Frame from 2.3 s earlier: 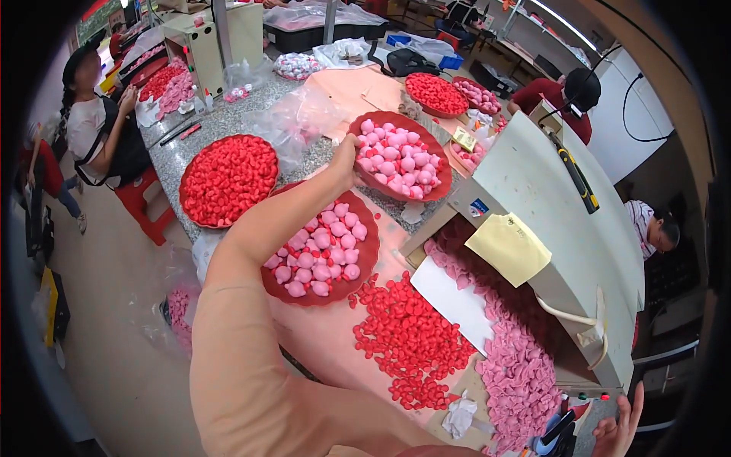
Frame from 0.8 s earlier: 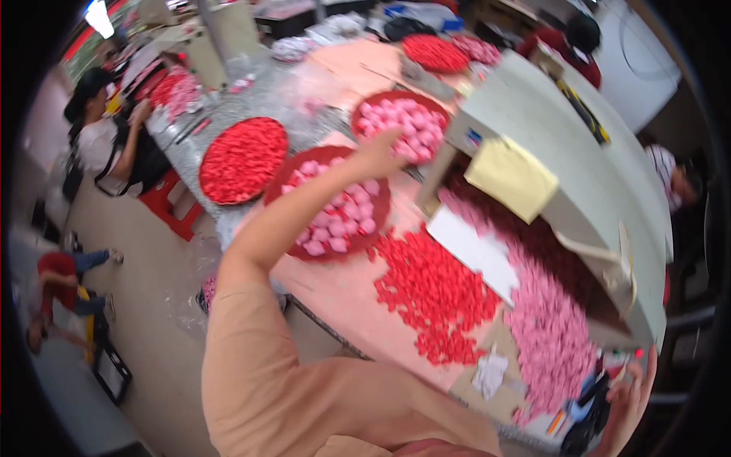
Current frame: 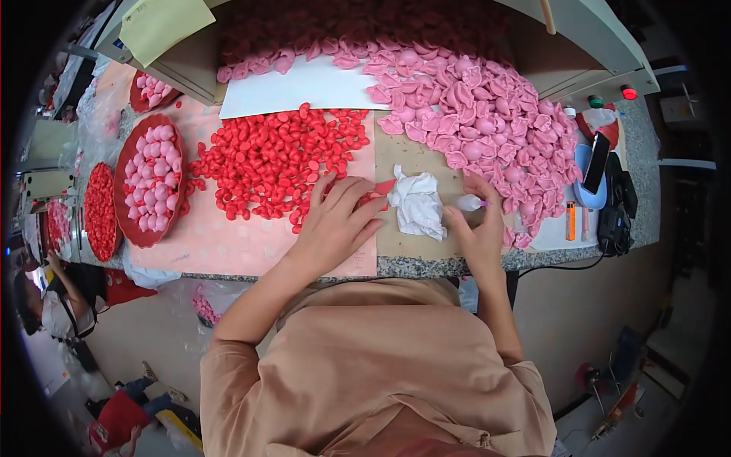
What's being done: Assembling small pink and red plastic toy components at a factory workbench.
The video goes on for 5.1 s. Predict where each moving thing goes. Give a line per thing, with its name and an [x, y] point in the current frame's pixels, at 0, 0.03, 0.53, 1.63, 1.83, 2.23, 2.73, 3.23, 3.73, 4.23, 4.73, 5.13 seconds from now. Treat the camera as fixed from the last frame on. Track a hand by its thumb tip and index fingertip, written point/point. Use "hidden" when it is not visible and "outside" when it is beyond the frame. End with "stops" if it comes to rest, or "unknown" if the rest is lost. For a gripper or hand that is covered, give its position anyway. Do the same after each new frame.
glue bottle with purple nozzle: [469, 203] [468, 204] [434, 217] [399, 176] [403, 164] [404, 158] [456, 117] [433, 138] [414, 160] [383, 146] [420, 138] [383, 149]
crumpled white tissue: [416, 200] [416, 200] [417, 191] [405, 186] stops
pink plastic shell half: hidden hidden hidden [308, 57] [247, 73] [156, 75] [321, 105] [336, 123] [285, 95] [279, 103] [321, 110] [301, 101]
left hand: [373, 222]/[378, 202] [372, 220]/[377, 202] [385, 204]/[396, 182] [313, 67]/[316, 53] [238, 80]/[243, 63] [158, 90]/[163, 72] [314, 104]/[330, 92] [309, 112]/[340, 98] [257, 99]/[289, 76] [242, 99]/[280, 79] [292, 103]/[324, 91] [277, 102]/[305, 84]
right hand: [463, 209]/[476, 187] [458, 206]/[471, 183] [416, 222]/[421, 203] [382, 186]/[384, 169] [381, 177]/[382, 160] [383, 163]/[384, 147] [434, 119]/[435, 112] [409, 145]/[417, 127] [392, 166]/[397, 160] [380, 147]/[377, 129] [395, 140]/[398, 133] [379, 146]/[379, 131]

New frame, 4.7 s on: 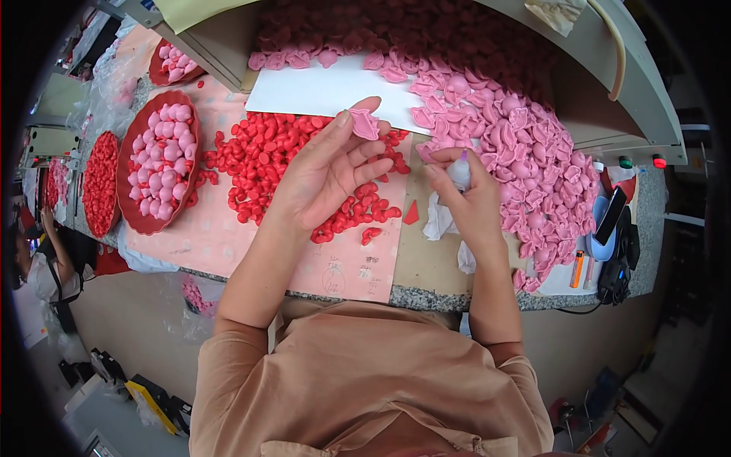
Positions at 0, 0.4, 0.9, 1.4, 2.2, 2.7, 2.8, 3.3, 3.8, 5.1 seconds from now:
glue bottle with purple nozzle: [459, 173] [417, 176] [468, 169] [456, 152] [460, 163] [447, 173] [448, 169] [439, 172] [447, 181] [464, 185]
pink plastic shell half: [364, 125] [344, 110] [413, 159] [404, 144] [398, 145] [406, 155] [404, 153] [405, 160] [411, 169] hidden
small red plastic piece: hidden hidden [435, 157] [431, 135] [426, 153] [417, 159] [416, 158] [415, 163] [422, 174] [442, 182]
left hand: [335, 112]/[369, 103] [318, 106]/[350, 92] [402, 157]/[417, 140] [397, 151]/[407, 128] [389, 146]/[398, 130] [398, 162]/[406, 140] [399, 161]/[406, 142] [398, 161]/[407, 151] [403, 172]/[418, 160] [421, 187]/[444, 168]
right hand: [433, 170]/[436, 162] [414, 171]/[416, 156] [437, 161]/[444, 146] [428, 144]/[431, 122] [427, 163]/[424, 142] [418, 171]/[421, 147] [418, 170]/[419, 149] [415, 176]/[407, 164] [414, 188]/[410, 173] [432, 191]/[428, 177]

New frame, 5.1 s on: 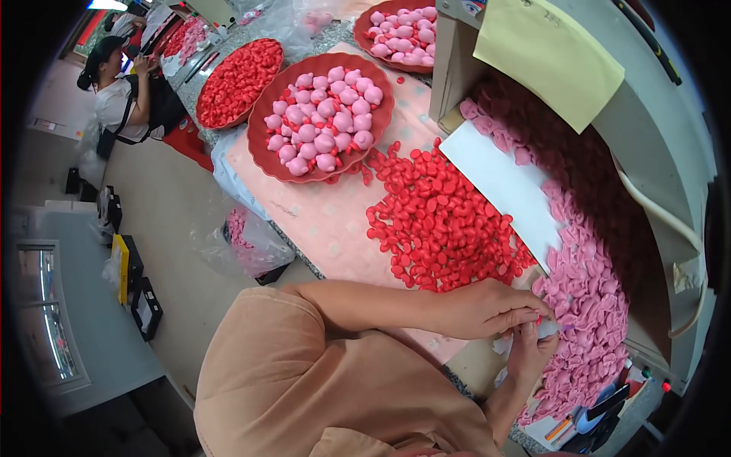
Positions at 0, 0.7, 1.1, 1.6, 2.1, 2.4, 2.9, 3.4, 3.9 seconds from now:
glue bottle with purple nozzle: [547, 330] [541, 322] [538, 323] [541, 316] [532, 326] [565, 329] [575, 341] [562, 333] [560, 330]
pink plastic shell half: hidden hidden hidden [544, 290] [542, 265] [525, 270] [522, 293] stops
small red plastic piece: [538, 321] [534, 309] [534, 310] [539, 307] [538, 280] [514, 270] [515, 285] stops
left hand: [527, 319]/[548, 314] [528, 309]/[541, 301] [527, 305]/[542, 304] [531, 308]/[550, 285] [527, 267]/[544, 261] [515, 241]/[535, 254] [517, 273]/[530, 278] stops
right hand: [526, 321]/[527, 306] [528, 308]/[526, 296] [526, 307]/[523, 299] [548, 303]/[537, 288] [552, 314]/[535, 295] [554, 323]/[563, 314] [578, 348]/[577, 332] [555, 331]/[567, 326] [551, 328]/[566, 325]

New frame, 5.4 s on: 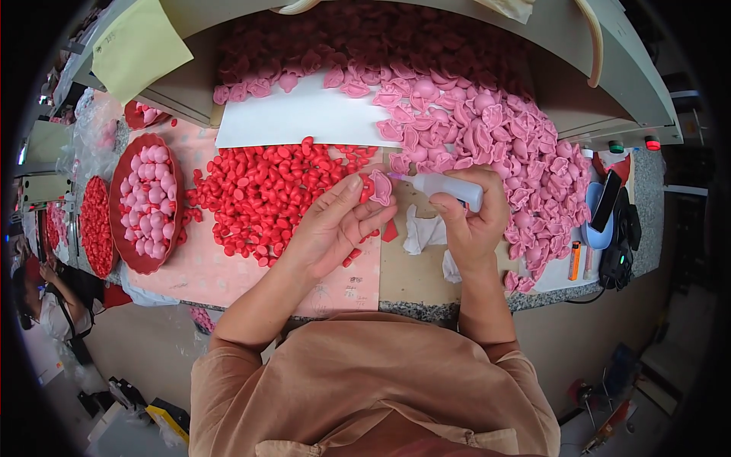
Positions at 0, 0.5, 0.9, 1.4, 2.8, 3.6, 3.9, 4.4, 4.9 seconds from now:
pink plastic shell half: [380, 187] [379, 184] [377, 179] [375, 170] [370, 167] [369, 167] [369, 166] [370, 173] [373, 175]
left hand: [353, 179]/[378, 169] [355, 180]/[376, 161] [353, 181]/[371, 159] [359, 187]/[367, 154] [359, 188]/[363, 150] [357, 188]/[360, 150] [357, 186]/[360, 149] [348, 175]/[365, 151] [350, 178]/[370, 154]
right hand: [422, 199]/[450, 178] [419, 201]/[448, 178] [421, 199]/[449, 177] [418, 201]/[450, 178] [420, 198]/[455, 175] [412, 207]/[445, 181] [412, 207]/[444, 182] [437, 197]/[457, 179] [422, 200]/[445, 182]

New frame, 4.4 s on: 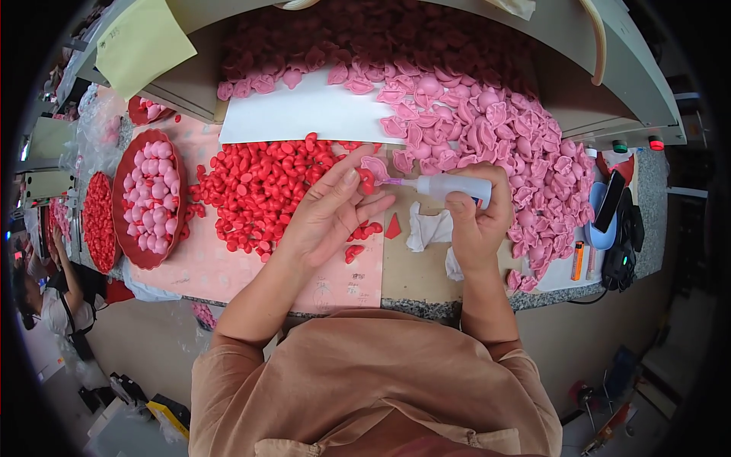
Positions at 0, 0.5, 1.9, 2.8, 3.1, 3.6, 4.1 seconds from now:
glue bottle with purple nozzle: [456, 190] [445, 190] [449, 184] [456, 183] [442, 188] [446, 187] [450, 173]
pink plastic shell half: [375, 169] [377, 171] [378, 178] [373, 173] [372, 170] [369, 165] [316, 136]
small red plastic piece: [367, 182] [369, 183] [365, 179] [360, 175] [358, 173] [355, 170] [302, 144]
right hand: [441, 193]/[461, 175] [426, 196]/[449, 179] [435, 189]/[452, 173] [448, 187]/[459, 174] [435, 191]/[448, 180] [437, 189]/[453, 175] [432, 167]/[447, 162]

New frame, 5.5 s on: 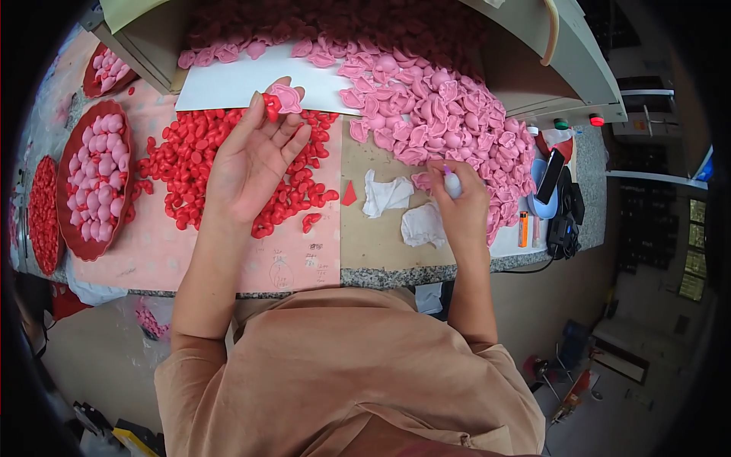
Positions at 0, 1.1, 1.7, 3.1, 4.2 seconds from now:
glue bottle with purple nozzle: [452, 184] [395, 173] [399, 172] [396, 164] [397, 166]
pink plastic shell half: [284, 98] [289, 95] [307, 106] [347, 142] [356, 147]
small red plastic piece: [272, 106] [276, 102] [295, 114] [338, 144] hidden
pink plastic shell half: [421, 181] [377, 171] [376, 160] [357, 149] [355, 159]
left hand: [253, 99]/[285, 86] [256, 96]/[278, 92] [281, 106]/[308, 94] [333, 148]/[346, 124] [341, 171]/[344, 143]
right hand: [437, 176]/[442, 167] [379, 186]/[371, 164] [383, 172]/[379, 148] [353, 167]/[357, 134] [352, 174]/[362, 136]

